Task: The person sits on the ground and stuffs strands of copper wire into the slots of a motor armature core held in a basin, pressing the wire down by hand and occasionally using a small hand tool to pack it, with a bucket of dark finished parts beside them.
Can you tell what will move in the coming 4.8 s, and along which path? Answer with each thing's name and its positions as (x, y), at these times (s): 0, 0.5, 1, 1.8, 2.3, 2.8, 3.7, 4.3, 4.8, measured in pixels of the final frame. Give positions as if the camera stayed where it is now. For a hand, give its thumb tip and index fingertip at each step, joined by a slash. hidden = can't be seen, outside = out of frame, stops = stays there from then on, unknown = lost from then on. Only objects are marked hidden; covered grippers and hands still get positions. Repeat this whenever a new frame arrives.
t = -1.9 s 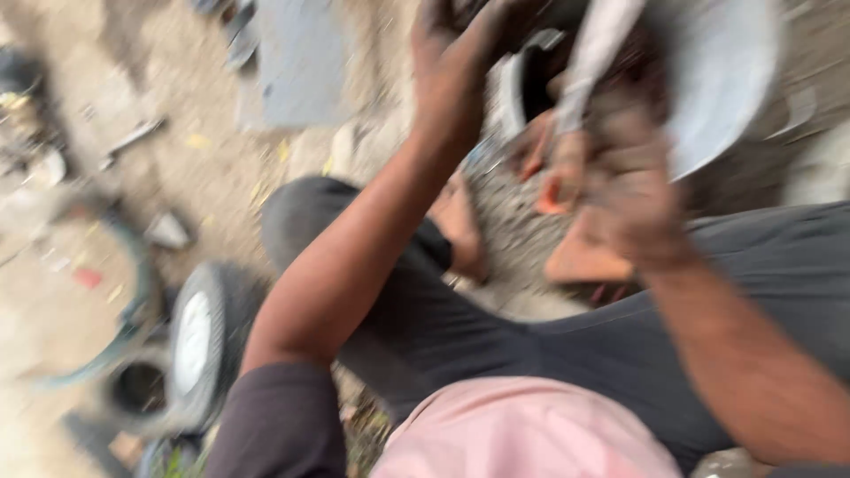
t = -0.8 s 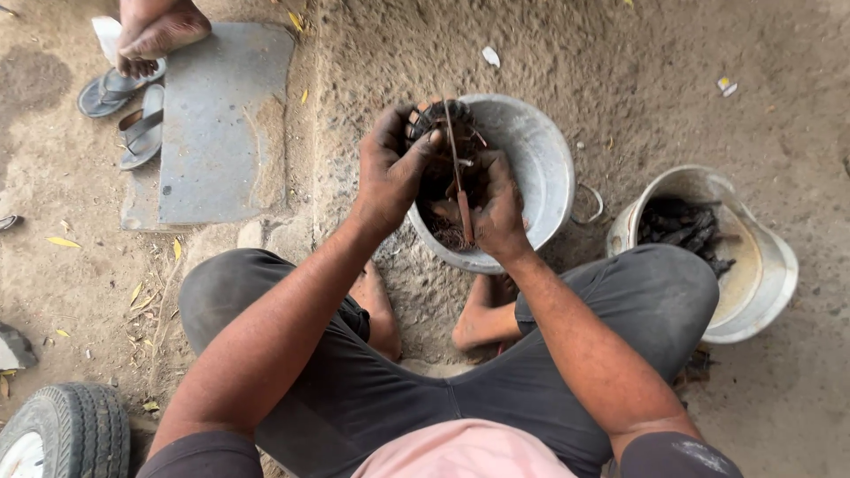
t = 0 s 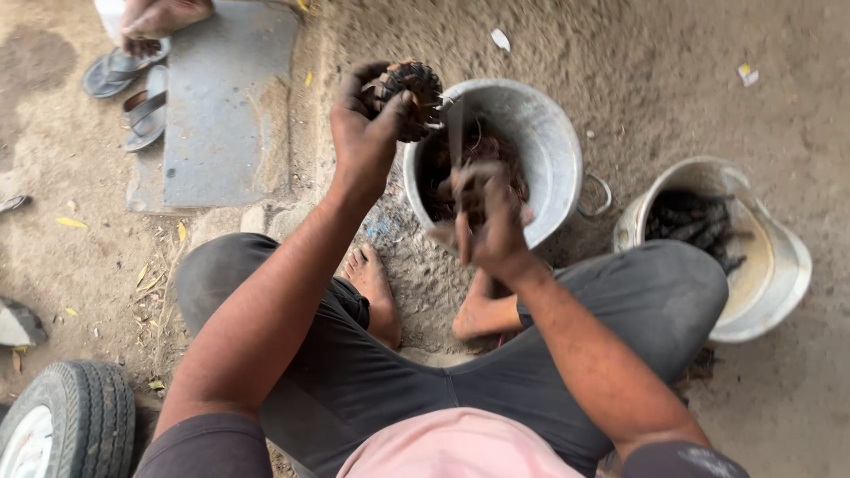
dark slotted motor armature core: (405, 100) (369, 91) (408, 115) (445, 149) (437, 146) (461, 180) (440, 156) stops
orange-handled scissors: (460, 199) (408, 270) (438, 267) stops
left hand: (406, 94)/(391, 71) (366, 71)/(356, 62) (427, 103)/(421, 100) (466, 150)/(461, 143) (453, 153)/(451, 136) (475, 195)/(472, 168) (457, 164)/(454, 151) stops
right hand: (431, 230)/(459, 185) (407, 297)/(412, 270) (444, 170)/(458, 156) (481, 143)/(482, 135) (494, 131)/(493, 132) (521, 120)/(520, 121) (546, 117)/(543, 120) (479, 158)/(476, 141) (487, 148)/(483, 145)

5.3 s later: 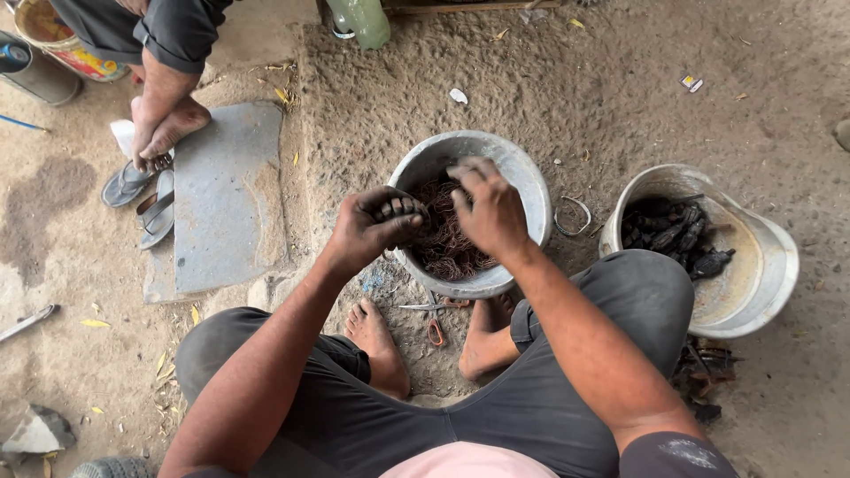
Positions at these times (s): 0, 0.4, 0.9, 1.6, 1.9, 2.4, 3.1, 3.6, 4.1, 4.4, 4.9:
dark slotted motor armature core: (400, 215) (389, 210) (387, 199) (405, 217) (394, 201) (390, 190) (423, 214) (416, 205) (403, 189) (414, 207) (411, 208)
left hand: (417, 223)/(417, 210) (407, 212)/(404, 203) (409, 207)/(402, 196) (420, 220)/(418, 206) (412, 205)/(410, 195) (409, 192)/(403, 186) (438, 222)/(427, 207) (436, 212)/(430, 199) (425, 196)/(421, 188) (433, 213)/(430, 199) (433, 207)/(429, 199)
right hand: (455, 191)/(448, 177) (430, 205)/(430, 200) (467, 186)/(468, 187) (441, 203)/(440, 199) (446, 200)/(440, 199) (480, 178)/(479, 171) (458, 194)/(456, 191) (470, 188)/(469, 187) (470, 190)/(466, 180) (447, 210)/(437, 195) (451, 203)/(444, 197)

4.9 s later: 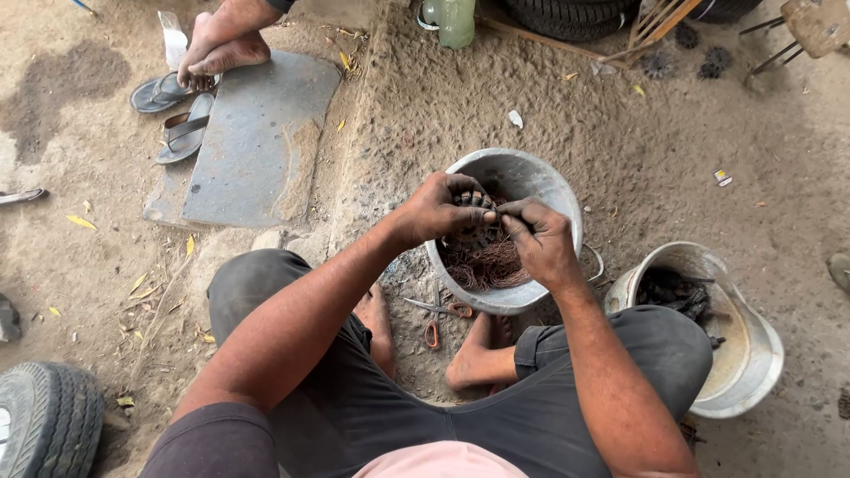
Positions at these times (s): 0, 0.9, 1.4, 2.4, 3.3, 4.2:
left hand: (493, 216)/(487, 207) (484, 225)/(476, 213) (479, 212)/(472, 198) (486, 233)/(478, 214) (487, 232)/(483, 213) (482, 222)/(473, 212)
right hand: (506, 217)/(500, 209) (506, 208)/(502, 208) (521, 206)/(525, 188) (536, 198)/(537, 193) (520, 206)/(518, 202) (487, 224)/(486, 209)

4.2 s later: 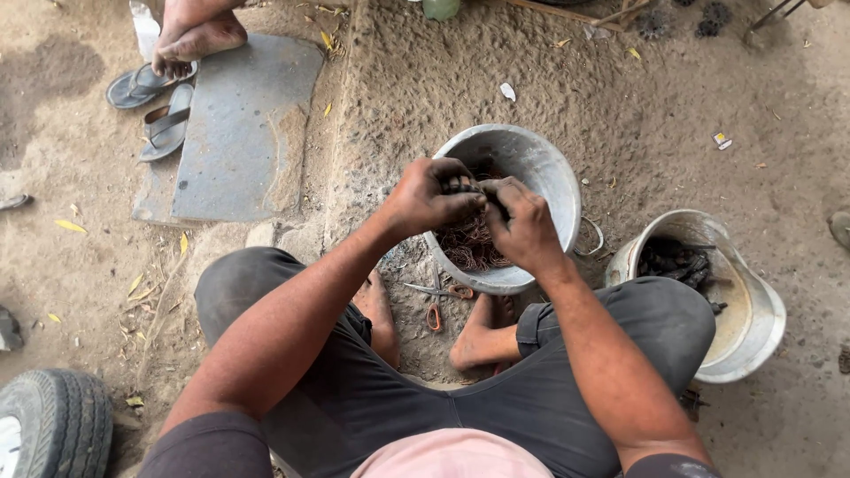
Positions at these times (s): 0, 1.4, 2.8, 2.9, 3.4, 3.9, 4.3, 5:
left hand: (479, 202)/(469, 192) (479, 205)/(473, 191) (466, 206)/(459, 190) (464, 211)/(461, 193) (467, 196)/(459, 185) (473, 206)/(472, 190) (476, 200)/(469, 190) (480, 189)/(472, 185)
right hand: (484, 203)/(482, 187) (493, 201)/(487, 190) (488, 204)/(484, 193) (492, 199)/(489, 193) (516, 181)/(514, 183) (484, 201)/(477, 189) (482, 199)/(480, 192) (490, 196)/(489, 187)

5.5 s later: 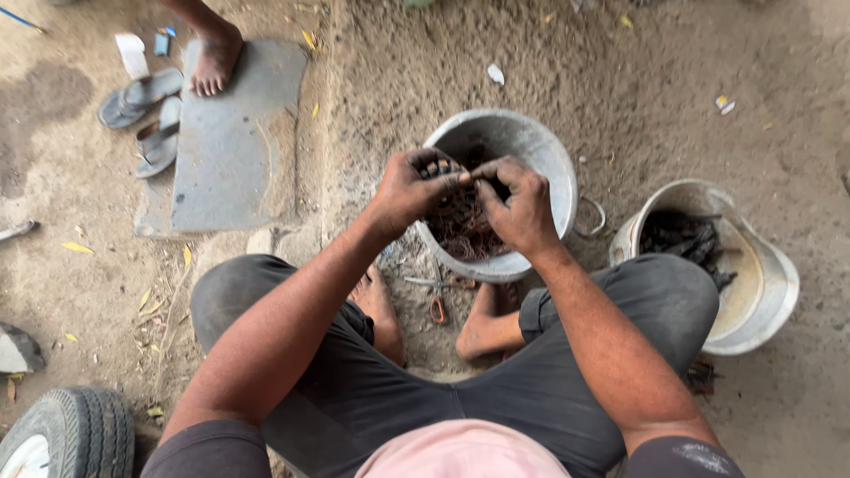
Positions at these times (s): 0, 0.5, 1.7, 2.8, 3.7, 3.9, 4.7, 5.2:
dark slotted motor armature core: (442, 177) (440, 190) (444, 201) (440, 188) (441, 193) (450, 206) (452, 186) (445, 181)
left hand: (464, 176)/(457, 171) (449, 161)/(446, 174) (464, 181)/(452, 187) (446, 160)/(450, 158) (454, 162)/(446, 175) (466, 183)/(456, 187) (470, 157)/(463, 169) (464, 166)/(454, 167)
right hand: (480, 184)/(477, 175) (487, 186)/(488, 187) (474, 192)/(471, 188) (492, 177)/(496, 170) (494, 183)/(493, 184) (502, 169)/(499, 173) (482, 183)/(478, 171) (484, 178)/(488, 175)

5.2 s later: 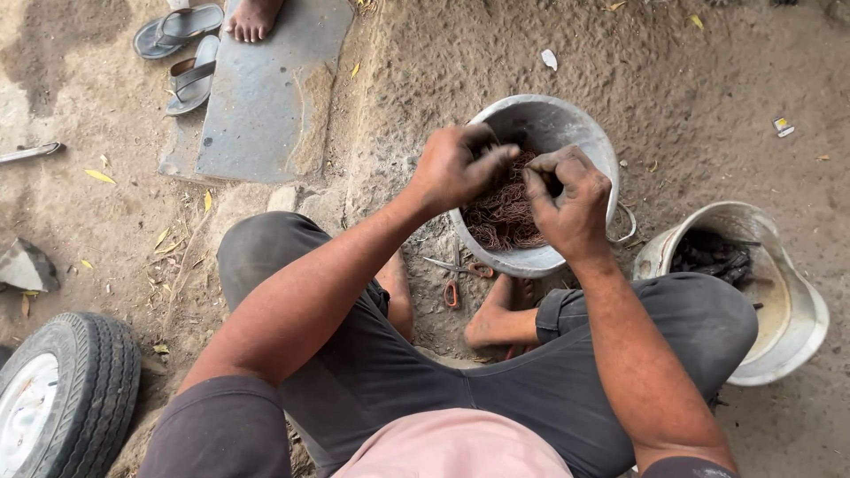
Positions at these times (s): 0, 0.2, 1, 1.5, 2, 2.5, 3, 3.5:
dark slotted motor armature core: (489, 165) (489, 175) (464, 173) (466, 256) (473, 269) stops
left hand: (513, 152)/(501, 151) (516, 152)/(506, 157) (470, 189)/(466, 177) (439, 174)/(460, 151) (544, 100)/(546, 123) (498, 174)/(484, 126) (448, 212)/(447, 130) (388, 224)/(364, 190)
right hand: (533, 168)/(537, 165) (541, 163)/(546, 163) (523, 181)/(527, 181) (464, 252)/(463, 237) (582, 134)/(608, 86) (574, 196)/(604, 129) (518, 216)/(542, 146) (483, 185)/(509, 102)

